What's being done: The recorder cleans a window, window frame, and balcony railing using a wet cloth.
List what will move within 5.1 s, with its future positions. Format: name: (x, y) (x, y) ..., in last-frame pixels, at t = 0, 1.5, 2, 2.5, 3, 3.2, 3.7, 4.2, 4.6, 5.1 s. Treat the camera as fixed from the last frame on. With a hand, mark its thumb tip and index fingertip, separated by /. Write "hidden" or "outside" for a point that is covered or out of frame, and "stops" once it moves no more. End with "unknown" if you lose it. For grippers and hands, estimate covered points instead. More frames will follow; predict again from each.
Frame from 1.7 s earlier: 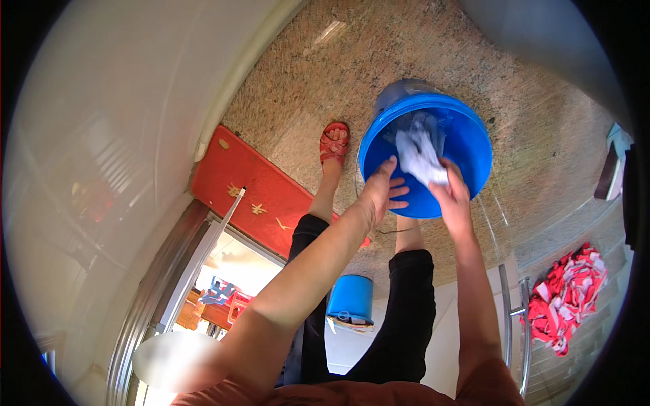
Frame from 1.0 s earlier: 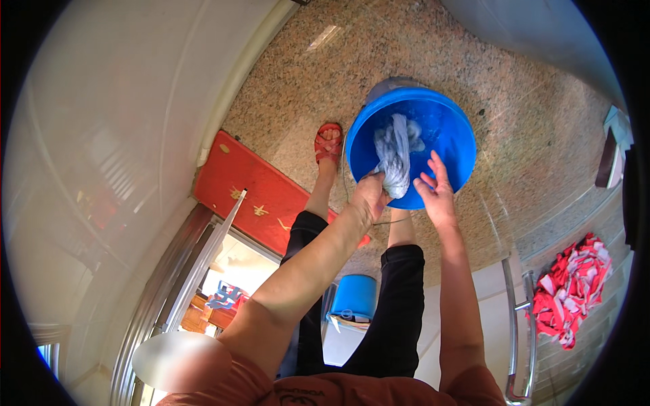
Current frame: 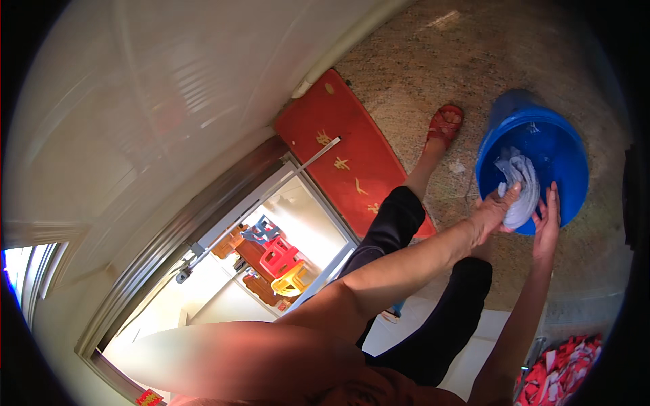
white cleaning cloth: (518, 189) (516, 210) (502, 195) (499, 305) outside outside outside (480, 348) (486, 346) outside
left hand: (517, 180)/(513, 195) (514, 216)/(529, 226) (492, 214)/(493, 192) (451, 333)/(511, 256) outside unknown
right hand: (556, 193)/(553, 183) (554, 183)/(537, 172) (500, 171)/(508, 169) (495, 322)/(517, 304) outside outside (552, 269)/(518, 270) (506, 256)/(498, 250) (485, 344)/(484, 341) outside

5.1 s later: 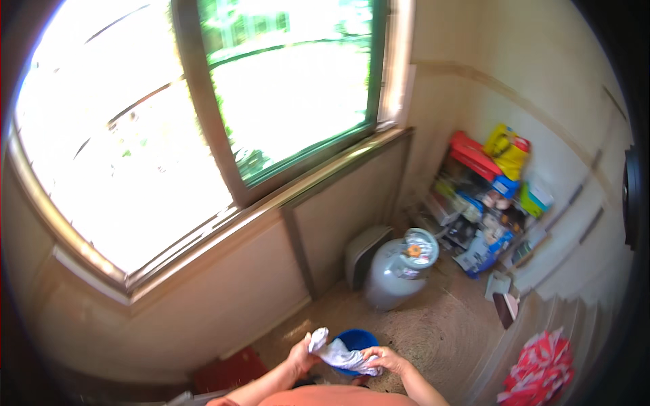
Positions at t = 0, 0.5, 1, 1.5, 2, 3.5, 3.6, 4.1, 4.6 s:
white cleaning cloth: (341, 355) (275, 334) (230, 304) (252, 231) (321, 75) (278, 175) (279, 178) (354, 136) (360, 139)
sliding window pane with wide dark frame: (289, 81) (289, 81) (289, 81) (289, 81) (289, 81) (270, 101) (258, 98) stops
left hand: (311, 334)/(324, 334) (222, 314)/(249, 312) (236, 321)/(230, 289) (254, 253)/(250, 234) (204, 145)/(180, 127) (196, 132)/(185, 125) (191, 135)/(181, 129) (167, 156)/(161, 152) (160, 159)/(151, 158)
right hand: (366, 365)/(365, 358) (326, 338)/(327, 332) (238, 304)/(232, 297) (273, 255)/(262, 236) (316, 64)/(327, 58) (262, 183)/(262, 171) (261, 185)/(260, 172) (347, 133)/(352, 133) (356, 140)/(361, 139)

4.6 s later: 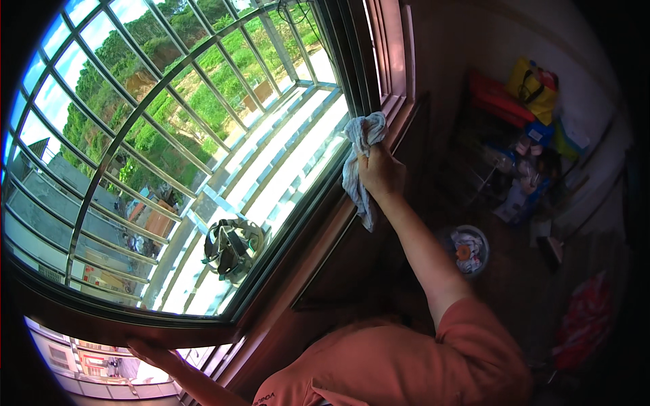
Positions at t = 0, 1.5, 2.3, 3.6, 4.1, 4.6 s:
white cleaning cloth: (361, 152) outside hidden hidden hidden hidden
sliding window pane with wide dark frame: (183, 157) (86, 59) (91, 57) (50, 60) (44, 68) (52, 61)
left hand: (129, 332)/(122, 317) (142, 341)/(133, 322) (149, 340)/(138, 316) (150, 329)/(130, 306) (151, 349)/(148, 327) (154, 337)/(146, 314)

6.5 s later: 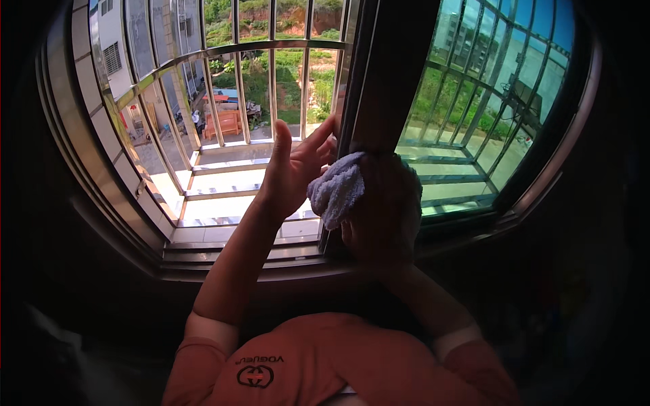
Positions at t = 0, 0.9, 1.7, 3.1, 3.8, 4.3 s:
white cleaning cloth: (343, 188) (335, 268) (357, 261) (510, 199) (544, 155) (485, 224)
sliding window pane with wide dark frame: (482, 107) (473, 142) (451, 164) (370, 64) (374, 94) (383, 84)
left hand: (270, 119)/(341, 117) (314, 192)/(329, 178) (343, 220)/(323, 176) (333, 171)/(308, 152) (310, 204)/(273, 184) (298, 207)/(253, 194)
right hand: (340, 208)/(347, 173) (340, 260)/(342, 253) (367, 248)/(374, 240) (515, 191)/(525, 186) (551, 142)/(552, 142) (478, 224)/(485, 219)

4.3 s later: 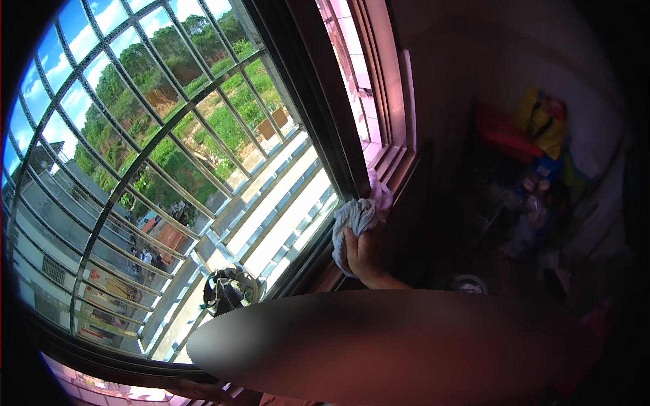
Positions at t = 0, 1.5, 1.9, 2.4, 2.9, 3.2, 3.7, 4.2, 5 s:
white cleaning cloth: (355, 223) outside (372, 125) (360, 133) (362, 127) (373, 107) (405, 75) (280, 183) (99, 404)
sliding window pane with wide dark frame: (173, 173) (115, 121) (128, 160) (136, 179) (149, 161) (98, 203) hidden hidden hidden
sliding window pane with dark frame and latch: hidden hidden hidden hidden (102, 222) (100, 209) (108, 306) hidden hidden
left hand: (180, 371)/(157, 381) (181, 366)/(160, 385) (190, 374)/(172, 383) (190, 378)/(167, 386) (142, 388)/(142, 364) (134, 379)/(140, 354) (126, 402)/(131, 391) (198, 403)/(172, 394) outside
right hand: (344, 233)/(352, 215) outside (370, 98)/(366, 94) (356, 97)/(354, 91) (346, 100)/(358, 69) (359, 87)/(366, 65) (403, 68)/(413, 56) (201, 236)/(207, 184) outside/(92, 386)

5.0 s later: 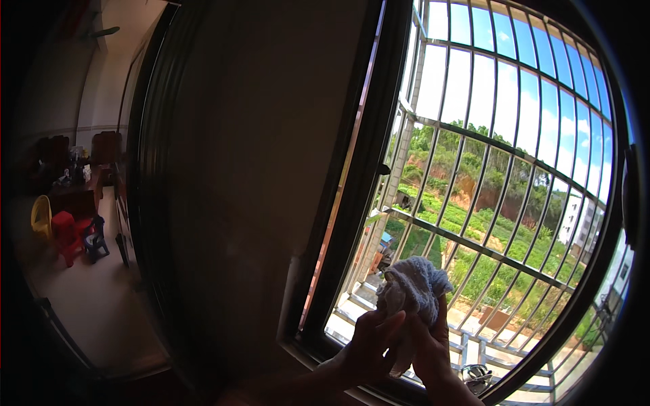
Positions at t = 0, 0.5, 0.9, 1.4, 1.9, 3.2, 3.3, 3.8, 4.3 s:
white cleaning cloth: (413, 289) (418, 81) (416, 104) (447, 48) (596, 75) (621, 165) (623, 191) (541, 315) (581, 98)
left hand: (401, 345)/(399, 314) (357, 309)/(362, 284) (340, 310)/(357, 290) (326, 313)/(341, 296) (321, 307)/(328, 292) (311, 302)/(316, 284) (315, 299)/(320, 282) (319, 297)/(325, 281) (324, 307)/(335, 288)
right hand: (412, 318)/(433, 284) (391, 73)/(384, 48) (391, 47)/(385, 37) outside unknown

